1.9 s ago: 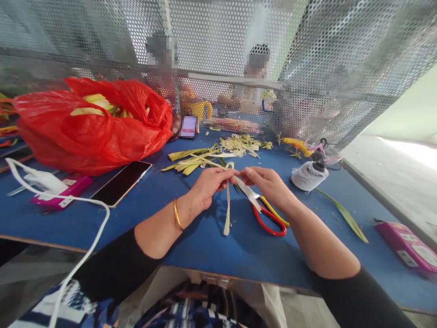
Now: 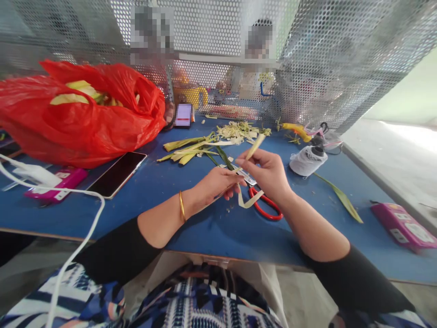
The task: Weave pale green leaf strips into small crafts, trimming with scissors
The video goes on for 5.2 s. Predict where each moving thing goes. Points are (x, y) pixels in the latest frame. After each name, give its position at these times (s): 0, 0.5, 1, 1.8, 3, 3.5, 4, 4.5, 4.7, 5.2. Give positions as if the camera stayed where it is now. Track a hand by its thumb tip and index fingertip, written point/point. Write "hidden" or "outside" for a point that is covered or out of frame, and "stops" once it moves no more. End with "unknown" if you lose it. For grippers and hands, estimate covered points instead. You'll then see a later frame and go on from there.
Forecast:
pale green woven leaf strip: (240, 172) (218, 158) (219, 161) (218, 155) (233, 160) (224, 157) (230, 158) (235, 165) (237, 166) (232, 163)
left hand: (245, 178)/(247, 186) (221, 150)/(228, 151) (223, 153)/(230, 154) (221, 151)/(226, 152) (237, 168)/(240, 167) (228, 157)/(228, 160) (233, 166)/(231, 166) (238, 169)/(239, 172) (242, 168)/(241, 173) (234, 161)/(234, 161)
right hand: (237, 161)/(237, 167) (225, 178)/(222, 178) (221, 183)/(214, 183) (221, 183)/(221, 181) (240, 156)/(241, 164) (235, 163)/(233, 165) (236, 164)/(232, 166) (243, 162)/(252, 168) (242, 163)/(250, 169) (248, 164)/(243, 159)

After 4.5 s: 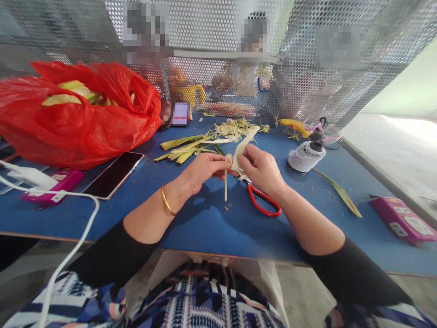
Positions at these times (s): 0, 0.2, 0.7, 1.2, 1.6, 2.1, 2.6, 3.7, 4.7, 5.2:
pale green woven leaf strip: (231, 162) (234, 163) (228, 160) (230, 159) (231, 162) (230, 163) (230, 162) (231, 162) (242, 178) (244, 182)
left hand: (235, 166)/(235, 169) (239, 166)/(238, 170) (231, 158)/(230, 158) (231, 158)/(229, 157) (234, 163)/(232, 162) (239, 165)/(233, 165) (238, 162)/(233, 162) (235, 168)/(228, 166) (244, 184)/(241, 189) (248, 190)/(244, 194)
right hand: (240, 159)/(249, 165) (239, 160)/(247, 166) (245, 161)/(239, 157) (249, 147)/(247, 151) (246, 141)/(242, 149) (238, 155)/(233, 149) (237, 149)/(232, 157) (234, 162)/(237, 166) (248, 142)/(254, 149) (248, 139)/(251, 148)

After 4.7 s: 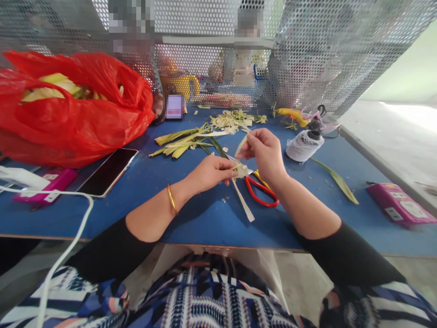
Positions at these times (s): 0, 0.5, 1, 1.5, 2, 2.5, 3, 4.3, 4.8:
pale green woven leaf strip: (239, 170) (241, 174) (231, 158) (230, 156) (221, 146) (219, 149) (218, 150) (226, 154) (233, 161)
left hand: (241, 176)/(238, 181) (244, 182)/(241, 186) (236, 161)/(237, 163) (233, 159)/(233, 164) (226, 152)/(228, 147) (226, 150)/(226, 149) (225, 150)/(226, 149) (233, 155)/(229, 166) (237, 163)/(226, 170)
right hand: (244, 132)/(250, 140) (243, 130)/(248, 139) (234, 153)/(241, 162) (240, 148)/(244, 155) (228, 154)/(235, 164) (219, 177)/(229, 181) (215, 185)/(226, 191) (227, 145)/(227, 159) (232, 141)/(237, 153)

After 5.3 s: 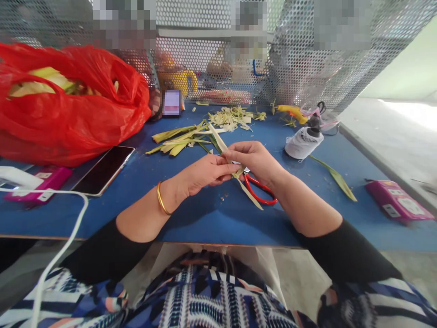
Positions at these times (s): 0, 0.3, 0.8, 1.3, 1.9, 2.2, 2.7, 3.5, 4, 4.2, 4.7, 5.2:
pale green woven leaf strip: (234, 167) (236, 163) (238, 166) (238, 168) (213, 140) (221, 141) (217, 142) (218, 146) (219, 144) (225, 146) (229, 155) (227, 155)
left hand: (244, 167)/(235, 180) (247, 168)/(237, 181) (249, 176)/(226, 182) (252, 178)/(238, 188) (218, 133)/(223, 138) (228, 143)/(233, 139) (223, 141)/(228, 139) (225, 141)/(226, 149) (225, 145)/(229, 153) (232, 153)/(235, 161) (233, 152)/(236, 162) (233, 159)/(234, 169)
right hand: (221, 149)/(228, 161) (228, 144)/(236, 155) (233, 139)/(241, 151) (226, 146)/(234, 157) (239, 139)/(243, 153) (218, 158)/(220, 167) (223, 147)/(228, 163) (242, 129)/(245, 139) (230, 137)/(233, 154) (227, 142)/(229, 155) (237, 133)/(242, 152) (223, 145)/(227, 161)

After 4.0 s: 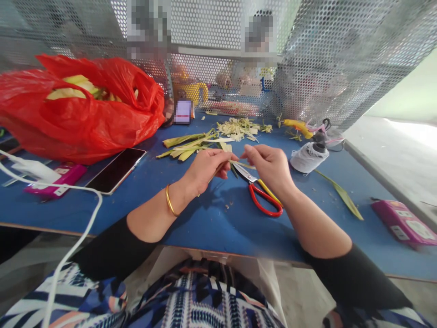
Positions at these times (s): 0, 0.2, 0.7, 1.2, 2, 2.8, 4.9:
pale green woven leaf strip: (227, 153) (233, 156) (237, 164) (235, 164) (231, 160) (226, 152) (227, 158)
left hand: (233, 155)/(237, 162) (240, 163)/(242, 170) (240, 162)/(243, 172) (240, 168)/(241, 178) (237, 159)/(239, 167) (229, 152)/(230, 148) unknown
right hand: (239, 147)/(240, 164) (236, 152)/(236, 164) (245, 144)/(249, 162) (232, 155)/(234, 170) (237, 150)/(237, 163) (219, 174)/(221, 182) (236, 161)/(233, 165)

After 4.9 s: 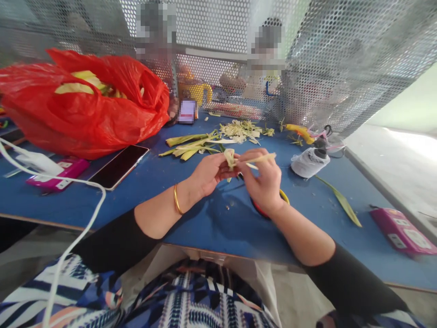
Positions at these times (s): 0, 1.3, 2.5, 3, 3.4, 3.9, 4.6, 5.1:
pale green woven leaf strip: (231, 159) (224, 153) (237, 160) (232, 158) (232, 157) (233, 158) (236, 162) (238, 164)
right hand: (239, 163)/(236, 167) (234, 168)/(230, 161) (237, 159)/(245, 169) (254, 159)/(246, 157) (261, 150)/(252, 143) (253, 146)/(256, 154) (239, 165)/(245, 171) (239, 164)/(245, 171)

